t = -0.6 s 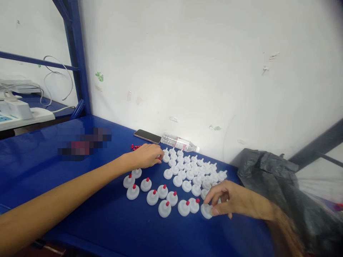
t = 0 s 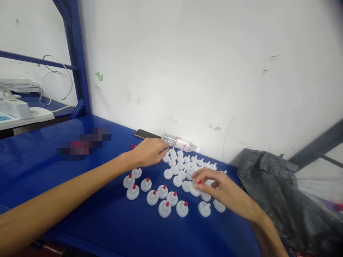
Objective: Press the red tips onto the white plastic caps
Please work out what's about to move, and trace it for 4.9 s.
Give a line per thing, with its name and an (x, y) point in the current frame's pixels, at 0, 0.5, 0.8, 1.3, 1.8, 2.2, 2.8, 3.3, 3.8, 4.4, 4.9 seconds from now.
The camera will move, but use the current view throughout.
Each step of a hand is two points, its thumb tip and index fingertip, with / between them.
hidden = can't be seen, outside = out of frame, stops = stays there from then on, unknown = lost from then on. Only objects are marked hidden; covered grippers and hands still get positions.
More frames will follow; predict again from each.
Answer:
white plastic cap: (196, 188) (186, 176) (187, 176) (207, 170) (193, 198) (190, 200) stops
white plastic cap: (182, 208) (182, 208) (182, 208) (182, 208) (182, 208) (182, 208) (192, 176) (186, 178) (195, 174) (181, 193) (180, 194)
small red tip: (186, 204) (186, 204) (186, 204) (186, 204) (186, 204) (186, 204) (191, 173) (182, 173) (168, 167) (157, 162) hidden
left hand: (167, 150)/(165, 153) (185, 176)/(179, 174) (184, 175)/(177, 175) (167, 151)/(163, 156) (156, 161)/(156, 163) (157, 157)/(157, 159) (177, 165)/(173, 165) (182, 174)/(178, 175) (165, 159)/(162, 163) (153, 169)/(155, 169) (162, 155)/(160, 159)
right hand: (193, 185)/(195, 188) (183, 180)/(185, 171) (184, 179)/(185, 170) (204, 169)/(205, 170) (196, 198)/(194, 200) (189, 209)/(187, 200) (189, 178)/(190, 175) (183, 182)/(186, 168) (195, 174)/(196, 174) (182, 192)/(181, 192) (174, 198)/(173, 195)

